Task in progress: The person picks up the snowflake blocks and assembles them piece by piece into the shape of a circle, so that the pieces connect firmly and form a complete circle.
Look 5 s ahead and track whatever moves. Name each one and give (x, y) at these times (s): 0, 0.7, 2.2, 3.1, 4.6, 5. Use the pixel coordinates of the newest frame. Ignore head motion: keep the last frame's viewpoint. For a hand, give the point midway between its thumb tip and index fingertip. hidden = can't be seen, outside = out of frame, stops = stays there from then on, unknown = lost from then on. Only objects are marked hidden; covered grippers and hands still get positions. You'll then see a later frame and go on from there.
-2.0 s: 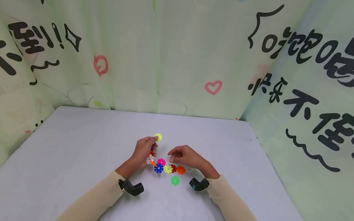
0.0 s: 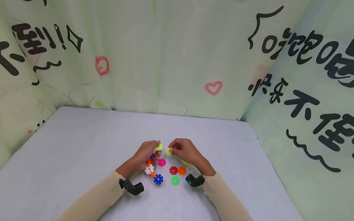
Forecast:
multicolored snowflake block chain: (150, 163) (152, 165) (150, 165) (148, 163) (156, 167) (156, 167)
yellow snowflake block: (169, 151) (167, 146) (164, 147) (161, 144) (161, 143) hidden
pink snowflake block: (162, 163) (162, 163) (162, 163) (162, 163) (168, 140) (166, 141)
right hand: (174, 149) (174, 144) (172, 145) (168, 161) (175, 137) (173, 138)

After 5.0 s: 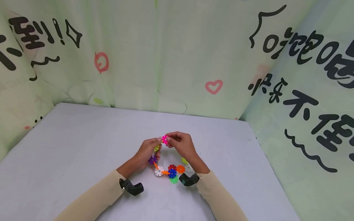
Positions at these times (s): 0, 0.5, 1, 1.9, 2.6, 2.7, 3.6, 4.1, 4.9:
multicolored snowflake block chain: (155, 165) (153, 167) (149, 167) (152, 166) (150, 165) (150, 165) (148, 168) (148, 169) (149, 171)
pink snowflake block: (165, 139) (165, 141) (163, 141) (166, 141) (162, 140) (160, 139) (159, 144) (158, 146) (159, 148)
yellow snowflake block: (185, 161) (185, 161) (185, 161) (185, 161) (185, 161) (185, 161) (186, 159) (186, 158) (176, 153)
right hand: (172, 136) (170, 139) (168, 140) (171, 139) (182, 150) (185, 151) (189, 157) (188, 154) (181, 151)

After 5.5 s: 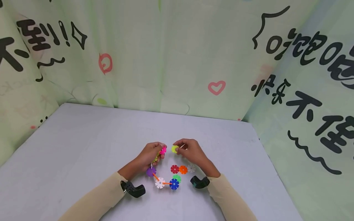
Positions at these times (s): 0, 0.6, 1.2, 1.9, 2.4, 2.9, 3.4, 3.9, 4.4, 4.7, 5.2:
pink snowflake block: (163, 150) (164, 150) (164, 151) (158, 146) (155, 149) (153, 147) (153, 148) (156, 149) stops
yellow snowflake block: (175, 149) (170, 149) (169, 149) (163, 145) (161, 146) hidden hidden hidden hidden hidden hidden
red snowflake block: (175, 169) (175, 169) (175, 169) (175, 169) (174, 168) (175, 167) (175, 161) (175, 151) (176, 144) (171, 145) (170, 145)
right hand: (179, 147) (176, 148) (175, 149) (178, 159) (177, 166) (178, 166) (179, 158) (180, 150) (181, 141) (178, 142) (177, 142)

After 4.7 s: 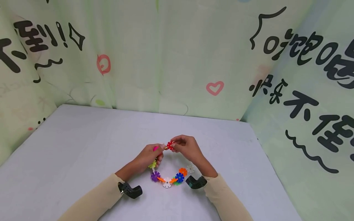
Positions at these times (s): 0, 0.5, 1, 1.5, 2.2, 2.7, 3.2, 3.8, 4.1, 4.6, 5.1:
pink snowflake block: (155, 149) (156, 148) (156, 149) (151, 147) hidden hidden hidden hidden hidden (153, 157) (154, 157)
red snowflake block: (170, 145) (169, 145) (168, 146) (164, 143) (160, 143) (159, 144) (160, 144) (160, 145) (161, 147) stops
white snowflake block: (191, 168) (191, 168) (191, 168) (191, 168) (191, 168) (190, 168) (189, 166) (189, 160) (184, 157) (178, 152) (174, 150)
left hand: (171, 148) (172, 146) (171, 148) (167, 142) (166, 142) (165, 144) (166, 145) (166, 142) (167, 144) stops
right hand: (177, 142) (176, 142) (175, 145) (176, 149) (190, 159) (193, 165) (193, 164) (191, 159) (188, 156) (181, 150) (177, 149)

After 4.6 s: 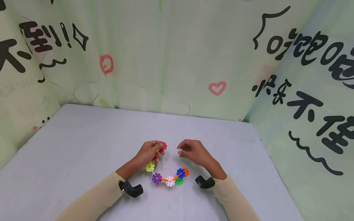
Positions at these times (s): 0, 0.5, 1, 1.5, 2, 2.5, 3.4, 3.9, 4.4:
multicolored snowflake block chain: (157, 179) (158, 179) (159, 179) (160, 180) (159, 182) (158, 183) (156, 186) (156, 184) (160, 183)
red snowflake block: (163, 147) (164, 147) (165, 148) (166, 149) (166, 150) (163, 151) (160, 153) (157, 151) (157, 150)
white snowflake block: (180, 152) (176, 150) (173, 148) (171, 150) (171, 150) (170, 152) (166, 151) (162, 149) (162, 148)
right hand: (183, 150) (179, 149) (178, 147) (178, 151) (177, 151) (180, 154) (188, 168) stops

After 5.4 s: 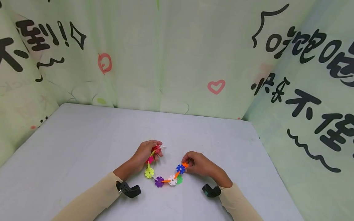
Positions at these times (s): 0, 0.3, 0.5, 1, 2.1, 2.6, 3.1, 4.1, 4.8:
multicolored snowflake block chain: (159, 182) (160, 182) (160, 182) (161, 182) (162, 183) (161, 182) (163, 182) (157, 177) (155, 171)
pink snowflake block: (150, 160) (151, 160) (151, 161) (152, 161) (153, 161) (153, 161) (154, 161) (145, 164) (143, 162)
yellow snowflake block: (153, 153) hidden hidden hidden hidden hidden hidden (147, 158) hidden
red snowflake block: (157, 149) (158, 151) (157, 153) hidden hidden (159, 153) (160, 152) (150, 153) hidden
white snowflake block: (162, 147) (163, 147) (163, 147) (165, 147) (165, 148) (164, 149) (165, 148) (154, 147) hidden
orange snowflake block: (186, 165) (187, 162) (187, 162) (181, 154) (171, 147) (170, 149) (171, 147) (158, 143) (154, 140)
right hand: (188, 166) (189, 163) (189, 160) (186, 151) (177, 145) (176, 147) (177, 145) (187, 151) (185, 169)

